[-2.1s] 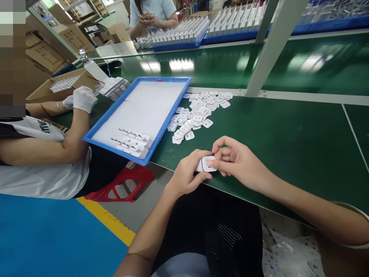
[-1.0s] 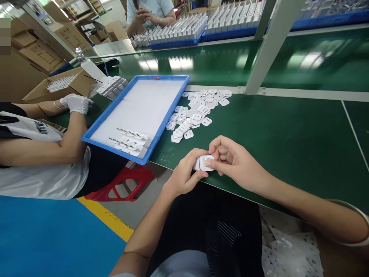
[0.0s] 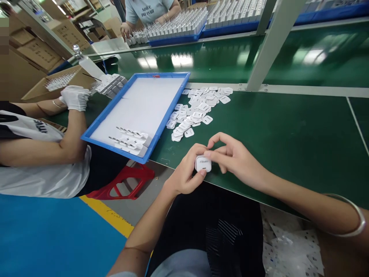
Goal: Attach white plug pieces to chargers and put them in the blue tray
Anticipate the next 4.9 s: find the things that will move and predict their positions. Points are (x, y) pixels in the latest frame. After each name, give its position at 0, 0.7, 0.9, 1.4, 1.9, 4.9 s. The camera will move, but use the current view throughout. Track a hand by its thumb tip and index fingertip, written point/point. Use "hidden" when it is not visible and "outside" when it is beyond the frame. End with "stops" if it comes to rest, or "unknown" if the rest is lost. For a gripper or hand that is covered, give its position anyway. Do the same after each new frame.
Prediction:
white charger: (202, 164) (194, 160) (194, 160) (195, 161) (188, 164) hidden
white charger faceplate: (204, 164) (194, 160) (195, 159) (195, 161) (188, 164) hidden
left hand: (208, 173)/(211, 157) (204, 168)/(201, 156) (196, 165)/(201, 154) (191, 165)/(201, 156) (201, 167)/(197, 162) (208, 152)/(212, 147)
right hand: (205, 154)/(211, 151) (214, 140)/(216, 151) (214, 140)/(215, 152) (212, 144)/(212, 154) (209, 147)/(212, 154) outside

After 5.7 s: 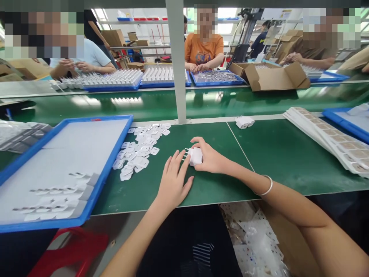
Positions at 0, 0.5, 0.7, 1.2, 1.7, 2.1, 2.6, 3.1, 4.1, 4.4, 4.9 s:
pair of white chargers: (195, 156) (173, 173) (149, 184) (147, 184) (148, 187) (147, 188) (148, 190) stops
white charger faceplate: hidden hidden hidden hidden (154, 166) (156, 168) (150, 183) (149, 183) (149, 183) stops
left hand: (190, 176)/(191, 157) (170, 177)/(174, 163) (158, 186)/(155, 173) (157, 189)/(152, 176) (159, 190)/(154, 176) (157, 188)/(150, 175) (157, 189)/(152, 177) stops
right hand: (197, 167)/(191, 143) (167, 186)/(160, 158) (150, 148)/(151, 147) (150, 157)/(147, 151) (151, 170)/(153, 163) (154, 170)/(163, 168) (148, 184)/(161, 185) (146, 182)/(162, 184) (146, 179)/(164, 183) (148, 180)/(166, 184) (150, 182)/(166, 184)

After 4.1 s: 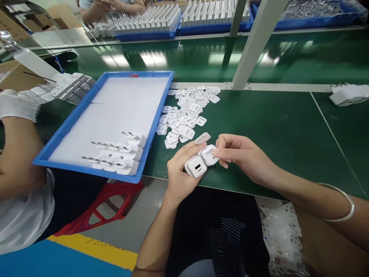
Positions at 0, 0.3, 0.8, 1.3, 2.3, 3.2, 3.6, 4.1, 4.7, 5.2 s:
white charger faceplate: (202, 138) (202, 138) (202, 138) (202, 138) (202, 138) (211, 139) (206, 163) (205, 166) stops
left hand: (209, 162)/(209, 147) (209, 162)/(209, 148) (210, 163)/(209, 148) (209, 161)/(208, 147) (212, 167)/(209, 149) (216, 167)/(215, 152) (212, 161)/(212, 148) stops
right hand: (209, 150)/(227, 158) (210, 151)/(230, 160) (209, 154)/(228, 160) (211, 153)/(228, 161) (214, 142)/(223, 165) (213, 141)/(222, 146) (208, 168)/(218, 170) (205, 169)/(222, 174) (203, 169)/(223, 174) (207, 166)/(224, 174)

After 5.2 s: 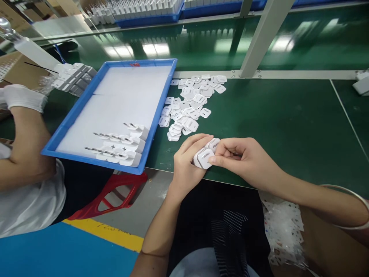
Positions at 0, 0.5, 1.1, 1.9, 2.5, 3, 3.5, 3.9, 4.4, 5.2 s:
pair of white chargers: (206, 155) (206, 154) (208, 158) (207, 154) (111, 109) (123, 129) (120, 130) (122, 127) hidden hidden
white charger faceplate: (214, 144) (213, 144) (217, 155) (215, 149) hidden hidden hidden hidden hidden hidden
pair of white chargers: (362, 84) (362, 84) (362, 84) (362, 84) (362, 84) (362, 84) (362, 84) (362, 84) (362, 84) (232, 141)
left hand: (215, 153)/(216, 141) (214, 153)/(215, 141) (214, 155)/(219, 145) (215, 154)/(216, 142) (127, 108)/(116, 105) (128, 133)/(131, 127) (135, 126)/(132, 127) (136, 125)/(136, 126) (176, 148)/(175, 137) (232, 160)/(246, 134)
right hand: (210, 158)/(227, 167) (209, 158)/(227, 167) (208, 141)/(207, 142) (196, 160)/(199, 142) (220, 126)/(210, 135) (215, 131)/(212, 137) (214, 132)/(212, 139) (214, 133)/(212, 139) outside (233, 163)/(230, 112)

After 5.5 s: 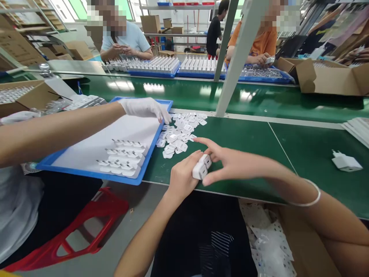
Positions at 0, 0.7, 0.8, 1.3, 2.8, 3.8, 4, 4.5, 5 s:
pair of white chargers: (202, 167) (194, 163) (193, 163) (198, 167) (187, 162) (192, 167) stops
white charger faceplate: hidden hidden hidden hidden (208, 156) (198, 156) stops
left hand: (202, 167)/(204, 153) (200, 167)/(195, 155) (199, 166)/(194, 154) (206, 173)/(202, 159) (197, 163)/(191, 151) (198, 165)/(194, 153) stops
right hand: (201, 172)/(191, 142) (189, 133)/(191, 128) (190, 133)/(191, 127) (198, 153)/(190, 157) (208, 159)/(208, 154) (199, 156)/(203, 155) (197, 158)/(203, 157) (197, 158)/(204, 158) (196, 158)/(209, 152)

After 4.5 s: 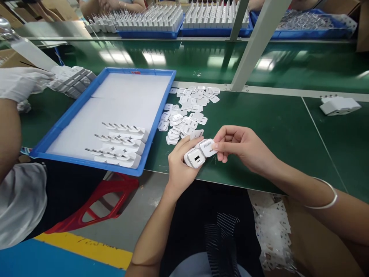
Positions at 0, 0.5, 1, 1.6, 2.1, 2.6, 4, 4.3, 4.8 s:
white charger faceplate: (208, 148) (209, 148) (208, 148) (206, 153) (202, 146) (207, 155) (198, 148) (202, 144) (202, 145)
white charger faceplate: (197, 134) (197, 134) (197, 134) (197, 134) (197, 134) (197, 134) (209, 146) (200, 156) (198, 158)
left hand: (207, 154)/(205, 140) (208, 155)/(206, 141) (211, 156)/(207, 141) (212, 160)/(208, 143) (210, 155)/(204, 142) (214, 164)/(209, 146) (205, 154)/(200, 141) stops
right hand: (209, 149)/(218, 147) (207, 148)/(223, 140) (210, 149)/(223, 143) (207, 143)/(210, 145) (201, 147)/(204, 143) (210, 135)/(206, 135) (209, 149)/(215, 153) (200, 159)/(208, 162) (201, 161)/(204, 163)

